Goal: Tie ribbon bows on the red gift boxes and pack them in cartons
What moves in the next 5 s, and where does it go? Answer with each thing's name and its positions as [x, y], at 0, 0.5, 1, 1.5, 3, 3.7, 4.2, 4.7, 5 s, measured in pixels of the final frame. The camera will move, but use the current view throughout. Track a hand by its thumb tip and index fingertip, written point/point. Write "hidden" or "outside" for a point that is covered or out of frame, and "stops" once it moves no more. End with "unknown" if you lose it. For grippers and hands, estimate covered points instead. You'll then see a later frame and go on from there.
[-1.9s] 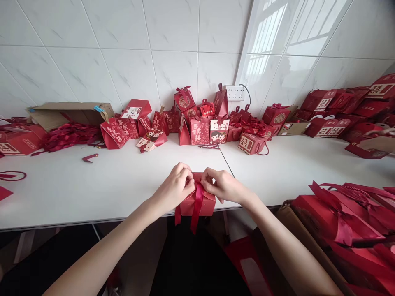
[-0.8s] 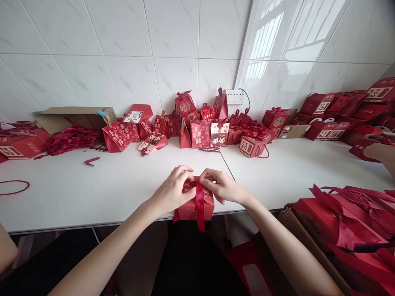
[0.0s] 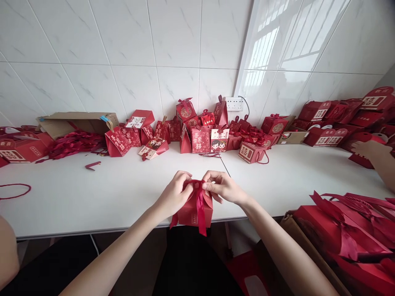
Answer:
red satin ribbon: [197, 187] [195, 182] [192, 181] [195, 183] [200, 187] [197, 185] [196, 185] stops
left hand: [191, 183]/[193, 183] [179, 183]/[183, 178] [153, 177]/[150, 175] [134, 170]/[128, 172] [172, 197]/[170, 201] [171, 174]/[158, 182] [178, 175]/[167, 183] [177, 175]/[165, 181] [172, 170]/[160, 178]
right hand: [201, 186]/[205, 188] [207, 192]/[213, 190] [217, 172]/[219, 181] [248, 165]/[251, 173] [254, 184]/[251, 205] [222, 190]/[223, 193] [225, 198]/[227, 202] [211, 200]/[219, 201] [227, 195]/[236, 205]

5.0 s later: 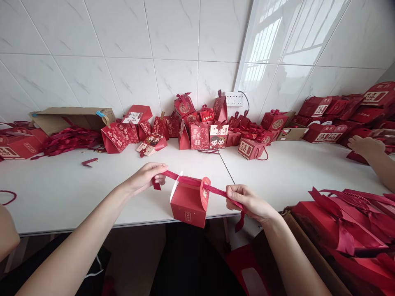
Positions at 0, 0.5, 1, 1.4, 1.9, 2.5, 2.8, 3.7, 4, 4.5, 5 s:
red gift box with rounded flaps: [189, 203] [184, 204] [177, 205] [179, 204] [205, 199] [206, 201] [207, 201] [207, 201] [207, 199] stops
red satin ribbon: [192, 182] [186, 184] [181, 185] [185, 183] [188, 137] [204, 126] [208, 130] [205, 136] [209, 140] [211, 146] [204, 158]
left hand: [169, 167]/[158, 175] [154, 148]/[153, 153] [154, 144]/[155, 152] [167, 140]/[168, 134] [186, 143]/[189, 131] [203, 143]/[202, 131] [211, 130]/[212, 135] [209, 126]/[205, 136] [214, 140]/[207, 145] [209, 151]/[207, 156] [175, 153]/[174, 157]
right hand: [226, 192]/[234, 201] [249, 178]/[243, 182] [231, 152]/[229, 151] [211, 150]/[212, 149] [211, 131]/[212, 142] [215, 124]/[217, 127] [205, 128]/[223, 124] [210, 151]/[206, 161] [205, 152]/[215, 147] [214, 148]/[208, 152] [228, 149]/[233, 147]

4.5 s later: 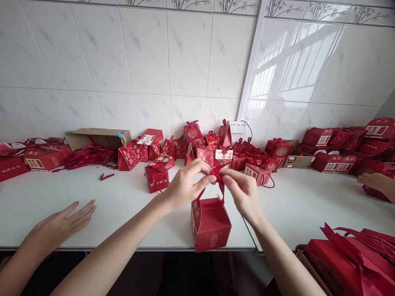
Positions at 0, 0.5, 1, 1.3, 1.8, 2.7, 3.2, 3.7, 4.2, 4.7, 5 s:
red satin ribbon: [217, 172] [210, 182] [211, 203] [210, 210] [212, 209] [210, 215] [211, 211] [209, 213] [206, 210] [206, 218] [205, 214]
left hand: [215, 176]/[213, 181] [185, 176]/[184, 179] [167, 204]/[162, 210] [169, 213]/[163, 215] [199, 211]/[188, 223] [195, 214]/[182, 218] unknown
right hand: [220, 174]/[214, 177] [233, 175]/[237, 173] [259, 204]/[263, 200] [272, 231]/[274, 223] [226, 207]/[232, 224] [229, 216]/[234, 226] [231, 211]/[231, 218] [217, 205]/[213, 211] [212, 209]/[206, 211] [213, 218]/[210, 218] [212, 208]/[215, 208]

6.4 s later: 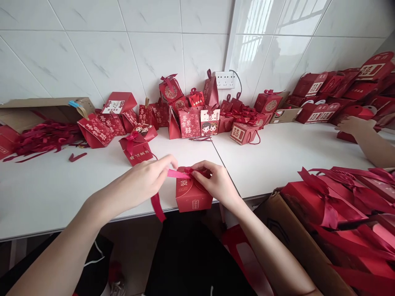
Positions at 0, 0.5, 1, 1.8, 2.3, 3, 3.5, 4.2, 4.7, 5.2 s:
red satin ribbon: [185, 173] [192, 172] [191, 172] [192, 174] [191, 174] [193, 174] [193, 178] stops
left hand: [167, 171]/[173, 173] [190, 166]/[189, 172] [189, 166]/[190, 167] [188, 169]/[191, 179] [185, 169]/[191, 179] [175, 172]/[176, 180] [183, 180]/[182, 186] [184, 182]/[180, 188] [182, 178]/[169, 191] [181, 180]/[169, 191]
right hand: [194, 171]/[189, 171] [195, 171]/[190, 174] [192, 169]/[204, 167] [198, 170]/[198, 174] [198, 178]/[195, 178] [214, 174]/[206, 176] [199, 176]/[211, 192] [199, 178]/[208, 189] [200, 177]/[211, 188] [205, 177]/[216, 187]

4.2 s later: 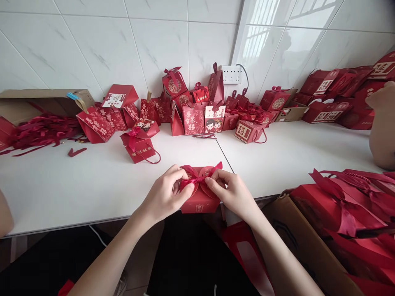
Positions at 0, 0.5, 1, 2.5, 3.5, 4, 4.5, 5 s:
red gift box with rounded flaps: [200, 192] [199, 191] [201, 192] [200, 189] [205, 185] [206, 184] [205, 189] [212, 191]
red satin ribbon: [199, 179] [200, 180] [201, 180] [201, 176] [205, 170] [205, 170] [205, 177] [213, 189]
left hand: [190, 182]/[186, 189] [188, 178]/[174, 191] [187, 180]/[174, 191] [184, 172]/[170, 185] [148, 171]/[158, 175] [198, 176]/[190, 165] [188, 170]/[190, 170] [203, 192]/[203, 196]
right hand: [206, 178]/[216, 190] [209, 177]/[219, 189] [214, 177]/[224, 188] [217, 171]/[228, 187] [235, 169]/[240, 166] [221, 186]/[217, 161] [211, 207]/[220, 161] [216, 214]/[236, 168]

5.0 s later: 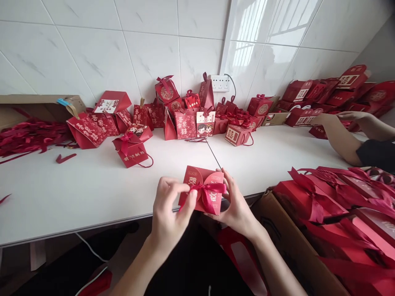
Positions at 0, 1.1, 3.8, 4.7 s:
red box with cream panel and cord handle: [238, 134] [238, 134] [232, 141] [296, 192]
left hand: [193, 191]/[192, 194] [316, 244]/[326, 243] [222, 208]/[233, 210] outside/[257, 187]

